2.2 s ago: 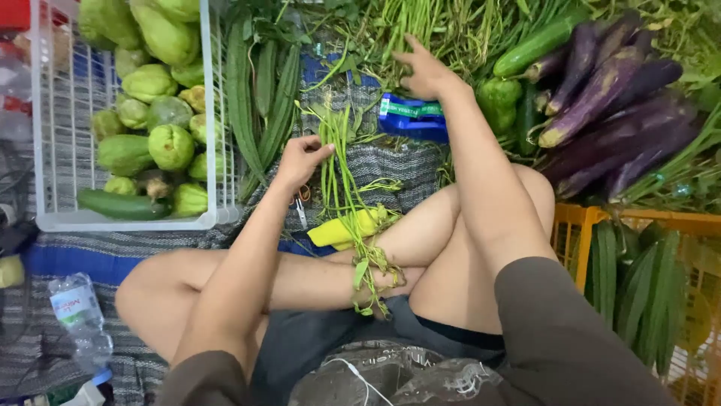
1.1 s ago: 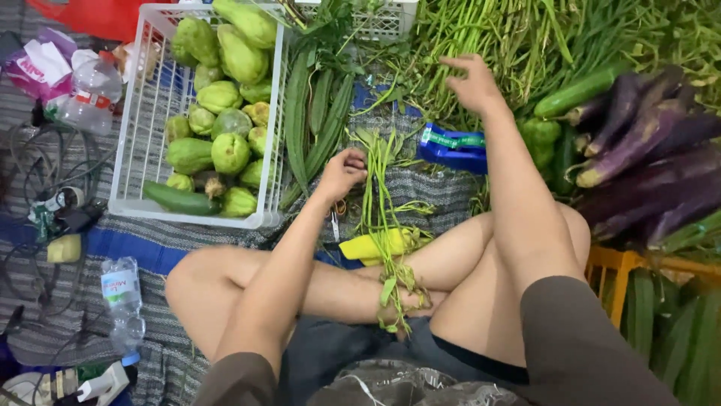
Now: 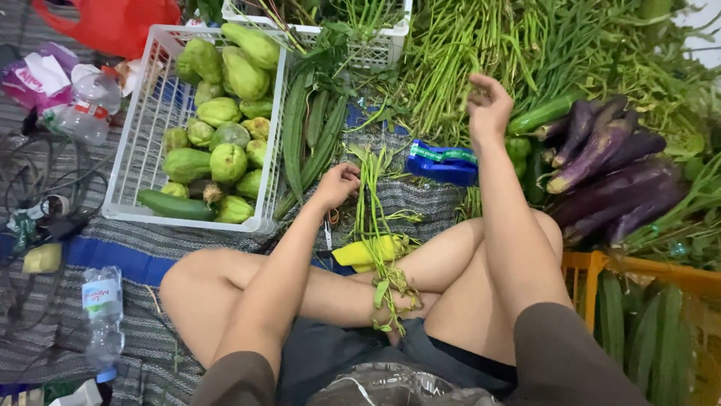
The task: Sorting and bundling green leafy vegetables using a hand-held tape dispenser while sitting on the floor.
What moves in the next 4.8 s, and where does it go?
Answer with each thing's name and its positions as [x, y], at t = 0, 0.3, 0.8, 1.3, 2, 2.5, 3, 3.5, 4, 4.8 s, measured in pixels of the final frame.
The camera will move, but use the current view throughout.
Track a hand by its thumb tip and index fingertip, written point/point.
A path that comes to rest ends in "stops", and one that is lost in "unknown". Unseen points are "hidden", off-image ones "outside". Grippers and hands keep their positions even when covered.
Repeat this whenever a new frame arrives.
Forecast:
long green stem: [470, 96] [510, 88] [407, 180] [387, 192] [377, 158] [370, 117] [449, 103] [395, 225] hidden hidden
thin green stem: hidden hidden hidden hidden hidden [321, 137] [257, 133] [307, 205] [366, 222] hidden
left hand: [359, 183]/[359, 173] [362, 171]/[359, 160] [378, 187]/[407, 186] [393, 223]/[386, 239] [345, 200]/[343, 195] [280, 146]/[284, 146] [256, 138]/[257, 117] [291, 153]/[308, 135] [348, 184]/[354, 174] [352, 195]/[354, 186]
right hand: [466, 106]/[472, 74] [495, 90]/[501, 84] [408, 123]/[404, 126] [378, 157]/[387, 126] [407, 114]/[412, 102] [457, 87]/[471, 71] [491, 75]/[489, 75] [364, 146]/[362, 136] [404, 122]/[399, 114] [423, 117]/[409, 105]

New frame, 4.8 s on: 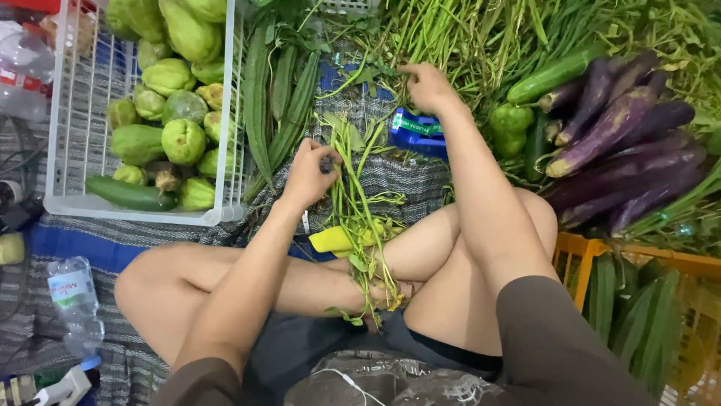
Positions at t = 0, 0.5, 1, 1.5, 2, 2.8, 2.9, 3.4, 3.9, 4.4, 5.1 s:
bunch of leafy green stems: [357, 212] [357, 212] [357, 212] [357, 212] [357, 212] [357, 212] [357, 212] [357, 212] [357, 212] [334, 232] [351, 217]
green stem with yellow leaf: hidden [402, 97] [336, 155] [270, 204] [323, 179] hidden hidden hidden hidden hidden hidden
curved green stem: hidden hidden hidden hidden hidden [413, 78] [424, 65] [393, 56] [345, 154] hidden hidden
left hand: [334, 176]/[335, 165] [330, 160]/[326, 139] [346, 169]/[351, 145] [264, 147]/[291, 144] [328, 183]/[323, 187] [324, 174]/[314, 185] [323, 174]/[317, 181] [325, 171]/[317, 176] [330, 153]/[330, 167] [332, 165]/[337, 170] [345, 187]/[329, 187]
right hand: [415, 85]/[399, 69] [409, 81]/[400, 75] [319, 234]/[311, 235] [410, 98]/[401, 92] [406, 97]/[402, 91] [421, 89]/[405, 85] [419, 61]/[411, 58] [436, 47]/[425, 46] [349, 130]/[351, 125] [334, 137]/[351, 149] [362, 108]/[366, 84]

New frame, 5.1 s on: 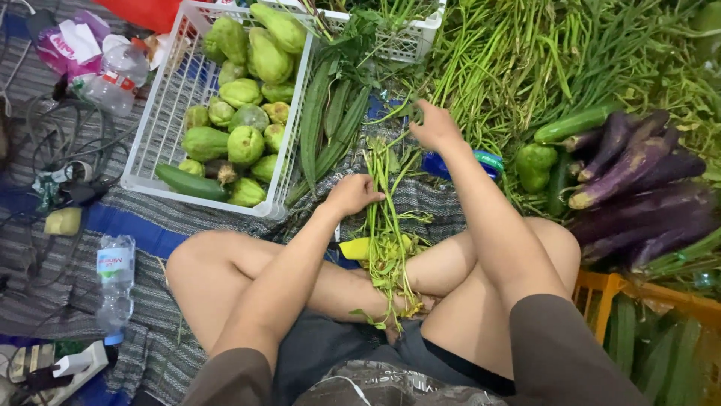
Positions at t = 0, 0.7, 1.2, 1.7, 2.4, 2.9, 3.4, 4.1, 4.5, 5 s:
long green stem: hidden [440, 89] [434, 77] [432, 131] [392, 182] hidden hidden hidden hidden hidden
long green stem: hidden hidden hidden hidden hidden hidden hidden [466, 92] [411, 165] hidden
left hand: [382, 199]/[366, 198] [382, 198]/[368, 197] [382, 197]/[367, 196] [382, 194]/[367, 194] [393, 211]/[399, 224] [372, 206]/[358, 219] [367, 193]/[361, 200] [364, 186]/[361, 194] [360, 181]/[355, 185] [383, 188]/[365, 175]
right hand: [410, 126]/[415, 108] [424, 127]/[424, 115] [445, 88]/[449, 89] [432, 106]/[439, 106] [393, 153]/[404, 148] [407, 137]/[407, 144] [452, 110]/[446, 106] [463, 91]/[464, 79] [459, 97]/[449, 114] [387, 183]/[390, 187]

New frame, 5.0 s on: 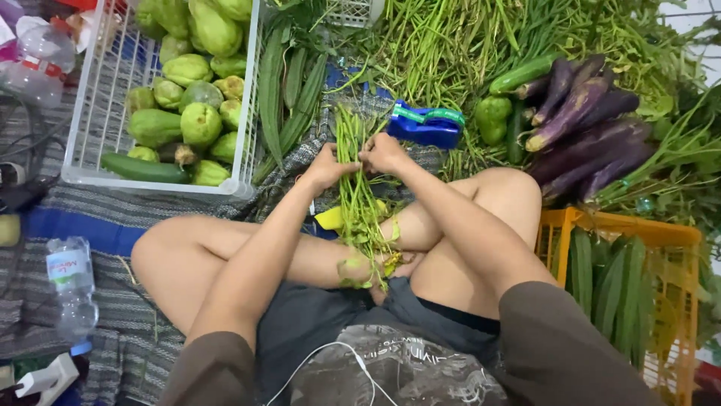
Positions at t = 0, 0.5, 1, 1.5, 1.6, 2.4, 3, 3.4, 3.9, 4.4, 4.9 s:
bunch of leafy green stems: [357, 194] [359, 185] [344, 175] [326, 162] [326, 166] [343, 171] [342, 172] [342, 170] [338, 172] [353, 170] [327, 171]
left hand: [359, 161]/[339, 152] [359, 154]/[347, 138] [345, 130]/[328, 122] [313, 107]/[317, 110] [306, 108]/[311, 111] [358, 127]/[351, 129] [349, 132]/[350, 137] [354, 135]/[346, 130] [338, 124]/[343, 133] [364, 139]/[347, 119] [318, 115]/[320, 122]
right hand: [361, 155]/[365, 159] [358, 140]/[361, 131] [369, 114]/[374, 108] [479, 51]/[475, 56] [445, 61]/[453, 74] [359, 124]/[379, 119] [376, 107]/[398, 108] [366, 117]/[377, 116] [382, 108]/[373, 101] [337, 100]/[351, 112] [321, 180]/[319, 181]

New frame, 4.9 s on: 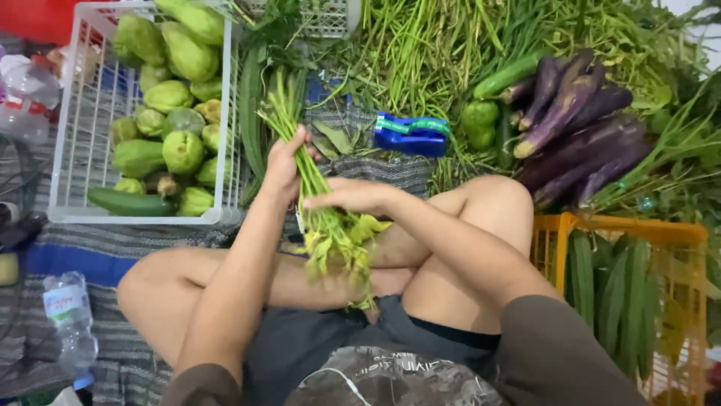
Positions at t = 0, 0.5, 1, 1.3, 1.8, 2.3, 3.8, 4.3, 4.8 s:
bunch of leafy green stems: [313, 185] [341, 217] [344, 213] [343, 212] stops
thick green stem: hidden hidden hidden hidden [404, 66] [479, 18] hidden [335, 187] hidden
left hand: [299, 130]/[302, 136] [350, 171]/[342, 166] [352, 169]/[345, 168] [351, 169]/[344, 169] [349, 170]/[345, 166] [348, 169]/[344, 167] [326, 148]/[329, 154] [318, 136]/[351, 149] [338, 158]/[345, 164]
right hand: [302, 202]/[304, 199] [388, 111]/[388, 105] [395, 93]/[401, 87] [399, 93]/[404, 86] [409, 66]/[401, 55] [503, 20]/[497, 19] unknown

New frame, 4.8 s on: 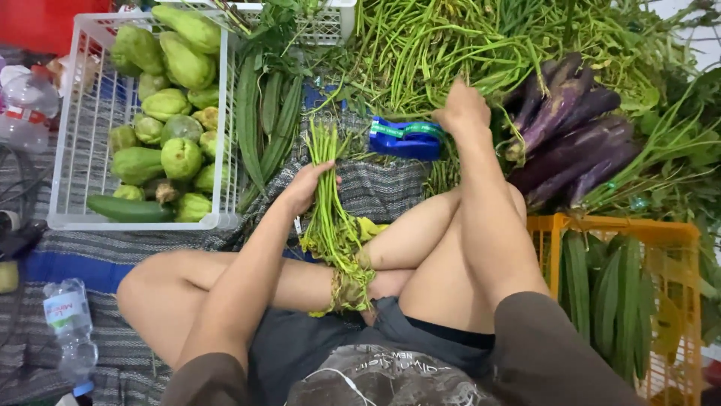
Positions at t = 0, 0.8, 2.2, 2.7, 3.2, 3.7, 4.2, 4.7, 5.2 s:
long green stem: hidden [496, 6] [368, 178] [382, 116] [346, 217] hidden hidden hidden hidden
left hand: [329, 163]/[336, 169] [333, 166]/[336, 174] [337, 171]/[336, 172] [341, 180]/[333, 168] [316, 158]/[325, 160] [327, 169]/[327, 164] [335, 167]/[334, 152] [323, 160]/[312, 146] [324, 162]/[316, 149]
right hand: [437, 119]/[456, 93] [507, 2]/outside [357, 147]/[338, 149] [384, 101]/[402, 72] [338, 168]/[336, 149] [345, 178]/[346, 167] [338, 162]/[345, 155] [481, 59]/[485, 41] [409, 104]/[409, 76]

